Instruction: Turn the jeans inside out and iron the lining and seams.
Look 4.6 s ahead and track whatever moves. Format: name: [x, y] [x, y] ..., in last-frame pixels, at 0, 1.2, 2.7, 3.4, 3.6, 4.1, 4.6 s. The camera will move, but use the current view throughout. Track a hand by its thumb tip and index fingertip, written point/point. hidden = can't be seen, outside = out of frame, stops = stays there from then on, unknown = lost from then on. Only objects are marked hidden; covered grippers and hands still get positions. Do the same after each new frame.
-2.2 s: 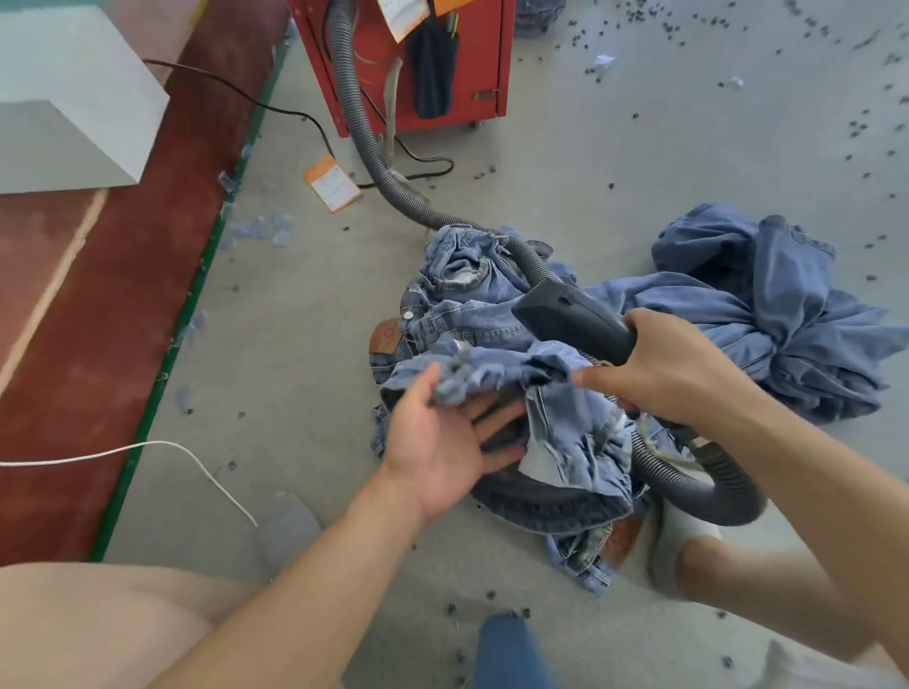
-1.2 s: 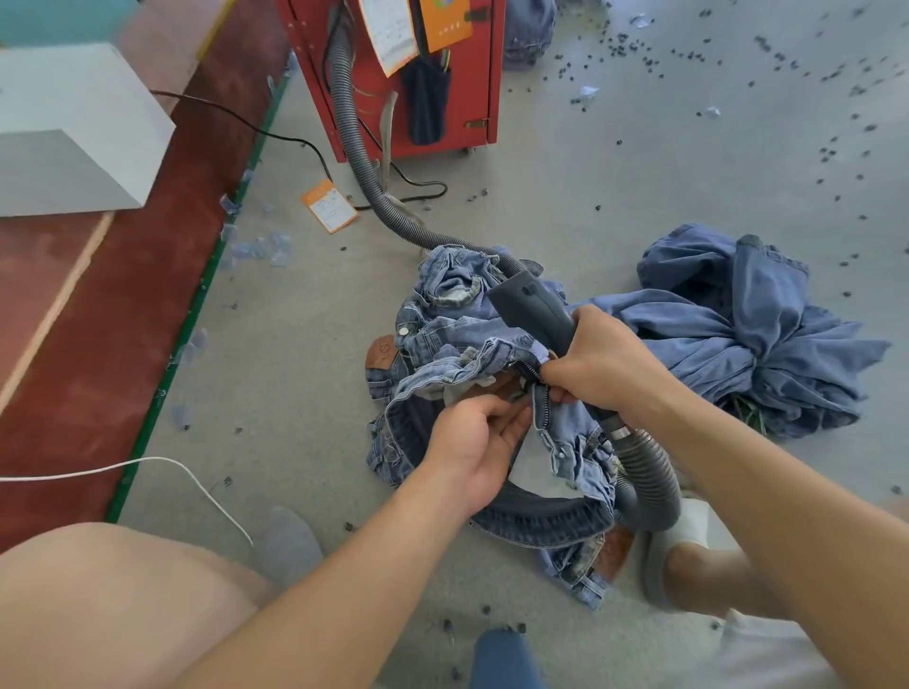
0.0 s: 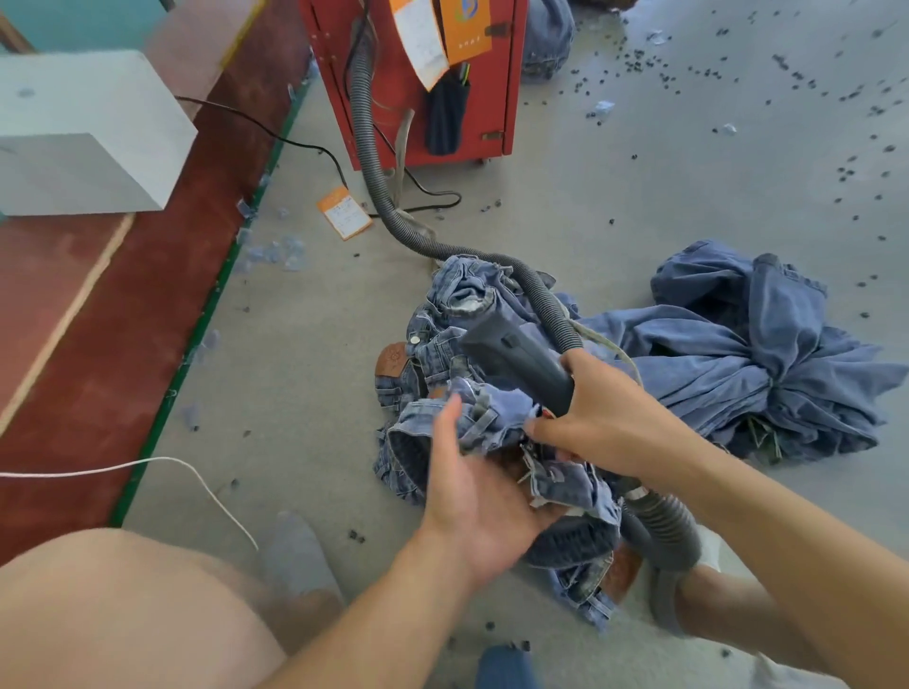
dark gray handheld nozzle with hose: [521, 365] [652, 358] [680, 311] [631, 332] [627, 328] [656, 329] [625, 294]
blue jeans with camouflage trim: [518, 455] [555, 475] [538, 419] [538, 417] [536, 412] [522, 413] [533, 408]
left hand: [500, 402]/[552, 419] [578, 590]/[562, 609] [481, 353]/[499, 381] [462, 394]/[494, 350] [468, 398]/[485, 335] [447, 387]/[469, 345] [462, 410]/[481, 347]
right hand: [527, 422]/[552, 386] [629, 403]/[652, 401] [653, 331]/[686, 328] [631, 376]/[650, 358] [620, 385]/[649, 362] [646, 357]/[670, 351] [602, 322]/[639, 341]

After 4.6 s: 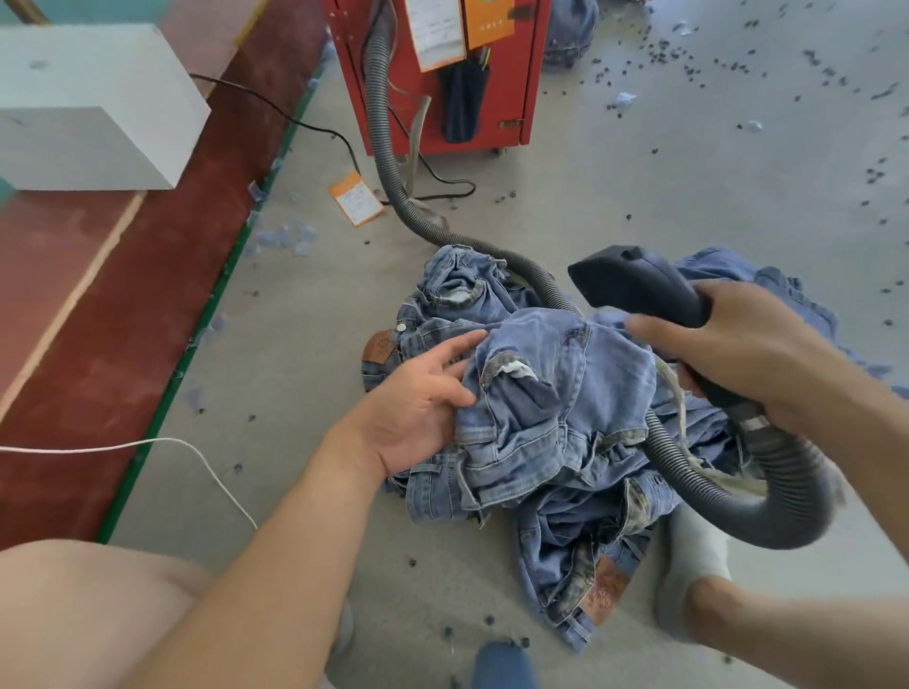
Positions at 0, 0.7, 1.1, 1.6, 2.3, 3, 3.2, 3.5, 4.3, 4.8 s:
dark gray handheld nozzle with hose: [649, 290] [625, 285] [621, 249] [628, 259] [567, 342] [618, 303] [571, 302] [621, 280] [618, 163] [718, 139]
blue jeans with camouflage trim: [547, 405] [515, 399] [534, 392] [534, 408] [553, 418] [539, 409] [553, 416] [537, 397] [550, 386] [573, 340]
left hand: [474, 404]/[495, 340] [405, 399]/[434, 425] [433, 323]/[479, 336] [469, 355]/[504, 374] [435, 305]/[509, 321] [479, 348]/[487, 313] [491, 374]/[500, 322] [469, 368]/[499, 336] [528, 278]/[566, 277] [480, 283]/[502, 299]
right hand: [625, 318]/[662, 340] [642, 331]/[665, 295] [636, 301]/[657, 284] [657, 266]/[662, 316] [586, 305]/[645, 374] [635, 266]/[661, 347] [590, 266]/[646, 352] [644, 255]/[662, 332] [591, 249]/[615, 247] [682, 201]/[706, 212]

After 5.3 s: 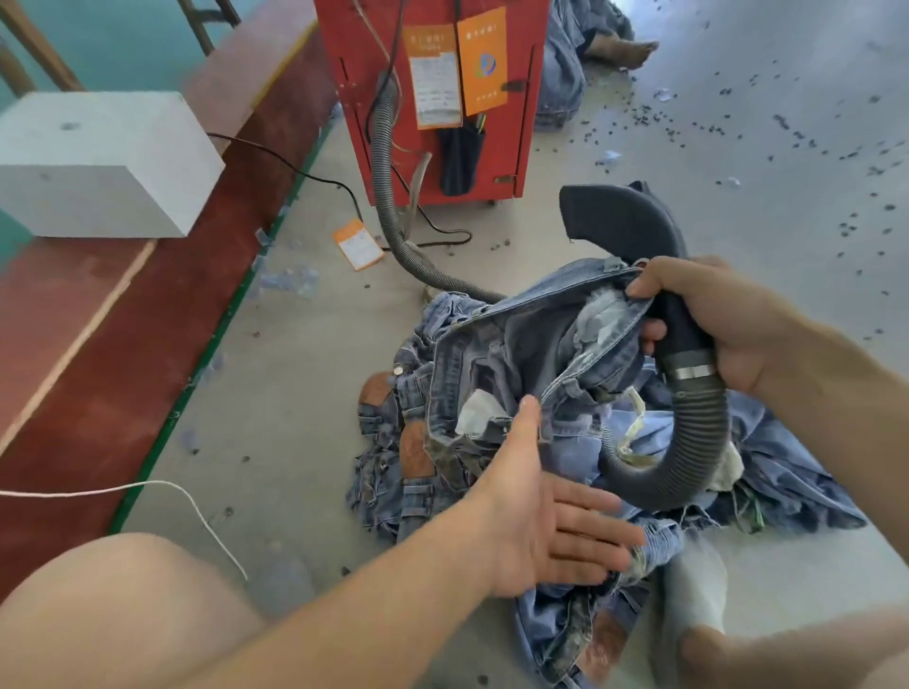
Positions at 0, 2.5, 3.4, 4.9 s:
dark gray handheld nozzle with hose: [642, 230] [602, 238] [616, 249] [531, 398]
blue jeans with camouflage trim: [547, 376] [544, 441] [560, 485] [471, 461]
left hand: [537, 385]/[617, 501] [530, 589]/[521, 571] [501, 348]/[518, 356] [459, 376]/[496, 394]
right hand: [624, 297]/[645, 302] [603, 309]/[627, 295] [624, 329]/[638, 310] [544, 402]/[545, 387]

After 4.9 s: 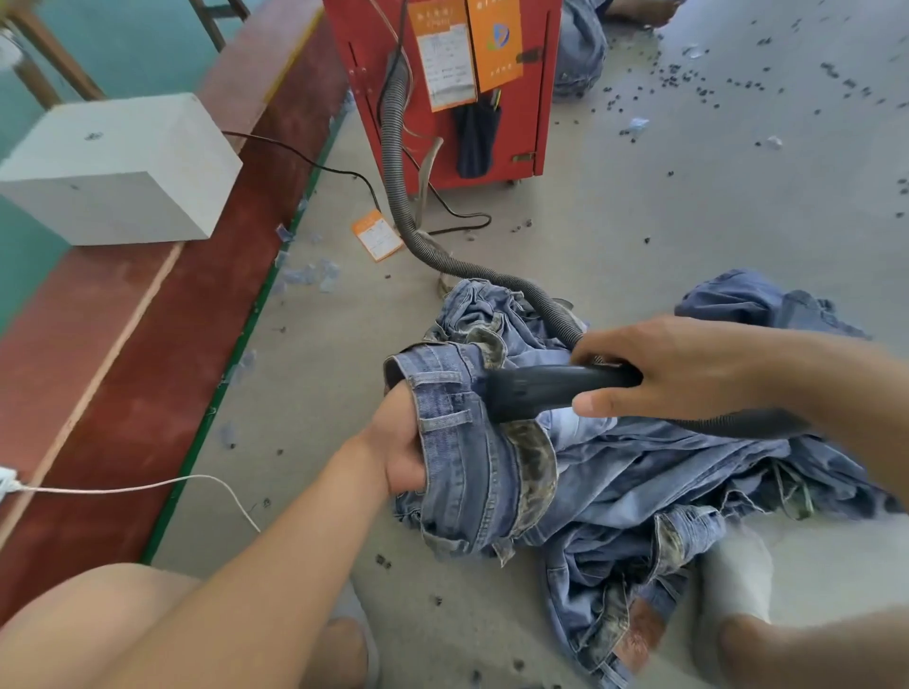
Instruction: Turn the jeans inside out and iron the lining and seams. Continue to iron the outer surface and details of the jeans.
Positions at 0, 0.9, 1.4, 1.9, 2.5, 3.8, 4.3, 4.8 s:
dark gray handheld nozzle with hose: [557, 389] [644, 216] [612, 180] [620, 101] [632, 102] [567, 153] [623, 210] [578, 324]
blue jeans with camouflage trim: [497, 455] [492, 437] [541, 478] [546, 453] [510, 413] [648, 393] [850, 490] [850, 490]
blue jeans with camouflage trim: hidden hidden [524, 503] [524, 503] [524, 503] [524, 503] [558, 437] [520, 433]
left hand: [481, 368]/[520, 385] [401, 340]/[437, 341] [506, 531]/[484, 464] [482, 421]/[464, 337] [449, 426]/[437, 448] [692, 445]/[688, 456] [495, 408]/[504, 404] [449, 379]/[443, 397]
right hand: [570, 394]/[572, 377] [664, 219]/[684, 261] [622, 214]/[652, 173] [637, 128]/[675, 101] [649, 125]/[691, 108] [576, 185]/[607, 149] [628, 244]/[654, 207] [585, 341]/[615, 319]

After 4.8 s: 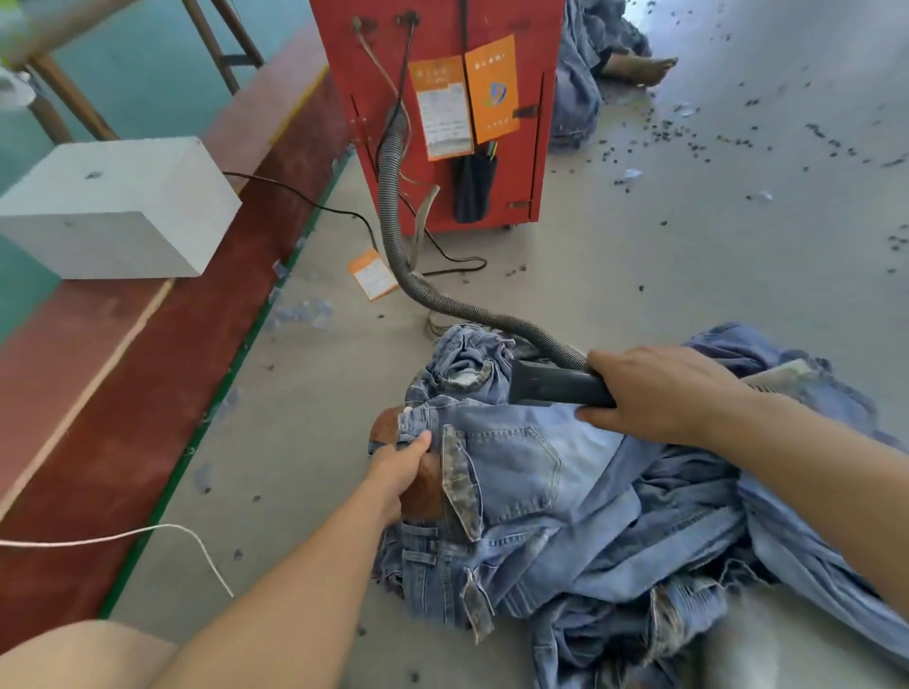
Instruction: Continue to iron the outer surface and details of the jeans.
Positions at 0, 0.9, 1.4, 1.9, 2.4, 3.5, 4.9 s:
dark gray handheld nozzle with hose: [565, 385] [576, 353] [546, 401] [550, 372] [574, 375] [555, 377] [593, 335]
blue jeans with camouflage trim: [504, 497] [529, 517] [531, 558] [517, 542] [522, 542] [534, 552] [529, 547]
left hand: [434, 431]/[428, 449] [421, 385]/[432, 382] [457, 390]/[480, 388] [447, 389]/[476, 382] [450, 390]/[472, 382] [473, 407]/[504, 405] [488, 458]/[504, 406]
right hand: [573, 403]/[604, 381] [581, 381]/[615, 364] [552, 414]/[581, 415] [557, 387]/[592, 406] [582, 386]/[617, 401] [560, 387]/[593, 402] [591, 342]/[623, 379]

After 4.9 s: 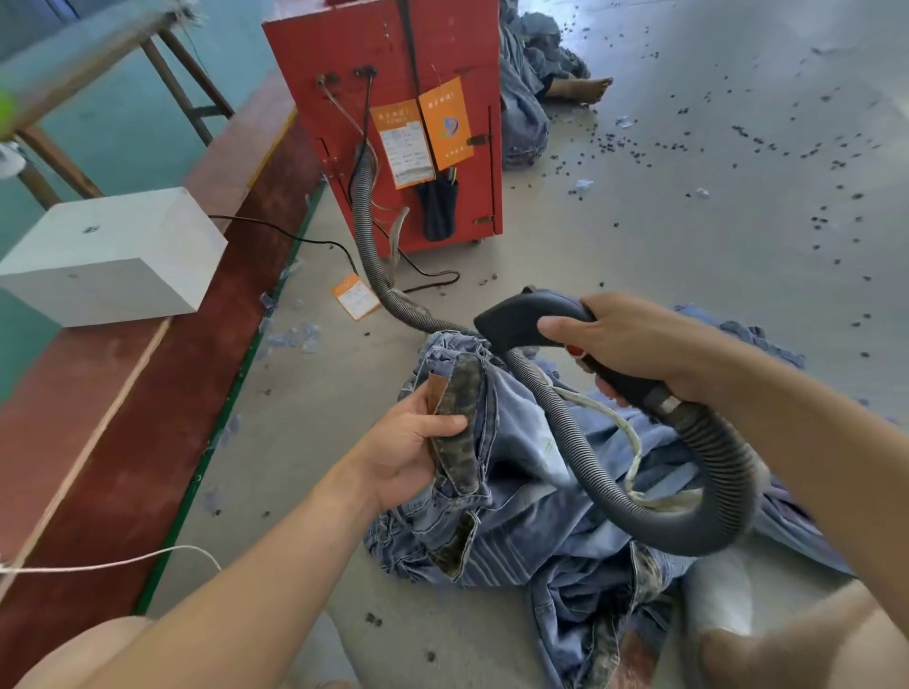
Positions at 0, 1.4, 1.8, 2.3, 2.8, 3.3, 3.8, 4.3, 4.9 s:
dark gray handheld nozzle with hose: [540, 317] [512, 300] [516, 294] [525, 317] [531, 298] [564, 350] [527, 356] [514, 362] [497, 392]
left hand: [470, 428]/[479, 386] [462, 421]/[479, 397] [473, 415]/[487, 387] [496, 407]/[505, 405] [504, 444]/[512, 432] [434, 372]/[468, 387] [416, 359]/[477, 378] [419, 351]/[500, 377] [394, 344]/[471, 370]
right hand: [539, 321]/[568, 350] [517, 314]/[546, 324] [491, 336]/[538, 339] [524, 372]/[546, 358] [524, 351]/[537, 340] [580, 375]/[601, 362] [534, 379]/[558, 375] [519, 381]/[540, 374] [518, 418]/[500, 383]

